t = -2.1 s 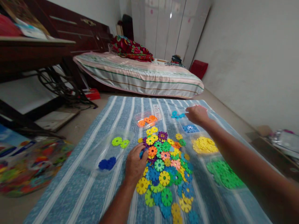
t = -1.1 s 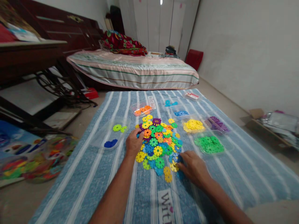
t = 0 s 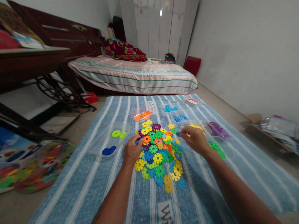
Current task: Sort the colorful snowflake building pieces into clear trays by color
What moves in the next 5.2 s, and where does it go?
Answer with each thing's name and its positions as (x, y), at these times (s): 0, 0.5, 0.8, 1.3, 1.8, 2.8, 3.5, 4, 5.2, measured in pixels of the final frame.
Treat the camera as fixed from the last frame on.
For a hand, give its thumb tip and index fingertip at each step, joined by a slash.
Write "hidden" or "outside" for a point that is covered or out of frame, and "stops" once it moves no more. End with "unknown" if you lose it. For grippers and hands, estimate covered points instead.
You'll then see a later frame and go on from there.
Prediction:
yellow snowflake piece: (178, 169) (178, 169) (178, 169) (178, 169) (179, 164) (179, 164) (190, 135) hidden hidden
right hand: (181, 131)/(181, 134) (181, 150)/(179, 152) (181, 169)/(177, 168) (180, 173)/(178, 165) (184, 157)/(185, 160) (179, 167)/(179, 164) (190, 138)/(189, 137) (181, 165)/(179, 167) (180, 171)/(182, 174)

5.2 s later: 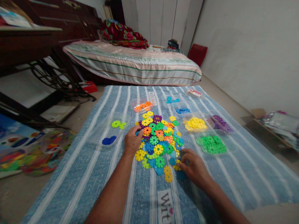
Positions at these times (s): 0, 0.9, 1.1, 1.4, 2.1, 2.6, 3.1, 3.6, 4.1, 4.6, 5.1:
yellow snowflake piece: hidden (180, 134) (180, 134) (179, 134) (196, 122) hidden hidden hidden hidden hidden hidden
yellow snowflake piece: hidden hidden hidden hidden hidden (178, 138) (179, 140) (197, 125) hidden hidden hidden
right hand: (180, 163)/(181, 165) (187, 141)/(186, 143) (180, 147)/(180, 148) (180, 137)/(179, 134) (196, 123)/(195, 121) (178, 138)/(179, 141) (181, 137)/(181, 142) (195, 124)/(193, 126) (183, 154)/(180, 155) (185, 180)/(180, 171) (176, 163)/(172, 159)

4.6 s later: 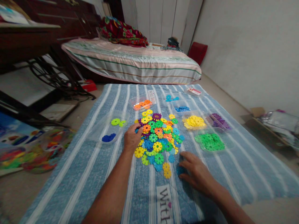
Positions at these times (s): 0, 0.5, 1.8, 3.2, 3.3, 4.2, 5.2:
light blue snowflake piece: (181, 171) hidden (171, 96) hidden hidden hidden hidden
light blue snowflake piece: (171, 159) (171, 158) (171, 96) hidden hidden hidden hidden
yellow snowflake piece: (166, 167) (166, 167) (166, 167) (166, 167) (167, 168) (191, 129) hidden
right hand: (183, 176)/(178, 168) (174, 160)/(171, 156) (171, 95)/(172, 98) (166, 175)/(163, 167) (166, 177)/(163, 166) (190, 134)/(188, 132) (170, 173)/(170, 177)

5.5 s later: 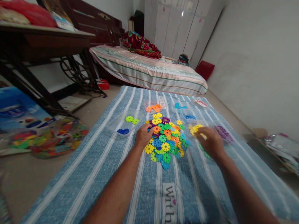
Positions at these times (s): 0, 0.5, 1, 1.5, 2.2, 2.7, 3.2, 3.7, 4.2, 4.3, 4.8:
green snowflake piece: (166, 157) (166, 157) (167, 154) (197, 145) hidden hidden hidden hidden hidden hidden hidden
light blue snowflake piece: (165, 165) (165, 165) (165, 165) (165, 165) (165, 165) (163, 162) (165, 162) (166, 163) (181, 105) (183, 103) hidden
right hand: (197, 134)/(196, 135) (166, 161)/(167, 158) (166, 159)/(165, 159) (197, 145)/(194, 145) (178, 158)/(175, 159) (164, 164)/(163, 160) (167, 166)/(165, 160) (168, 164)/(167, 163) (180, 104)/(182, 105) (181, 103)/(182, 104) (169, 147)/(166, 147)

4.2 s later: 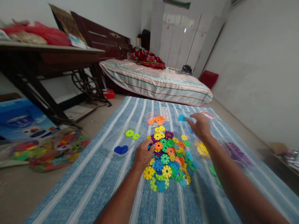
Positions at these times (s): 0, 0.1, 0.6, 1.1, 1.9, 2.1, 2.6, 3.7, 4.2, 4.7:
right hand: (187, 119)/(188, 119) (188, 117)/(189, 118) (175, 172)/(171, 171) (165, 188)/(161, 189) (162, 188)/(158, 178) (162, 189)/(160, 180) (167, 186)/(165, 186) (178, 162)/(175, 165) (174, 177)/(171, 170) (171, 176)/(169, 168)

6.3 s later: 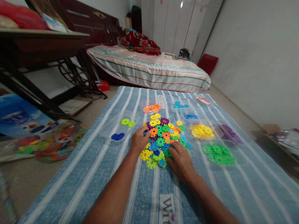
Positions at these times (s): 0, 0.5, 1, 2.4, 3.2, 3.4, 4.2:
green snowflake piece: (169, 153) (177, 152) (209, 149) hidden hidden hidden hidden
green snowflake piece: hidden hidden (174, 155) (174, 155) (174, 155) (174, 155) (165, 162)
right hand: (170, 157)/(167, 151) (175, 158)/(175, 160) (204, 147)/(205, 145) (187, 113)/(186, 113) (181, 160)/(179, 156) (177, 163)/(177, 158) (163, 164)/(162, 164)

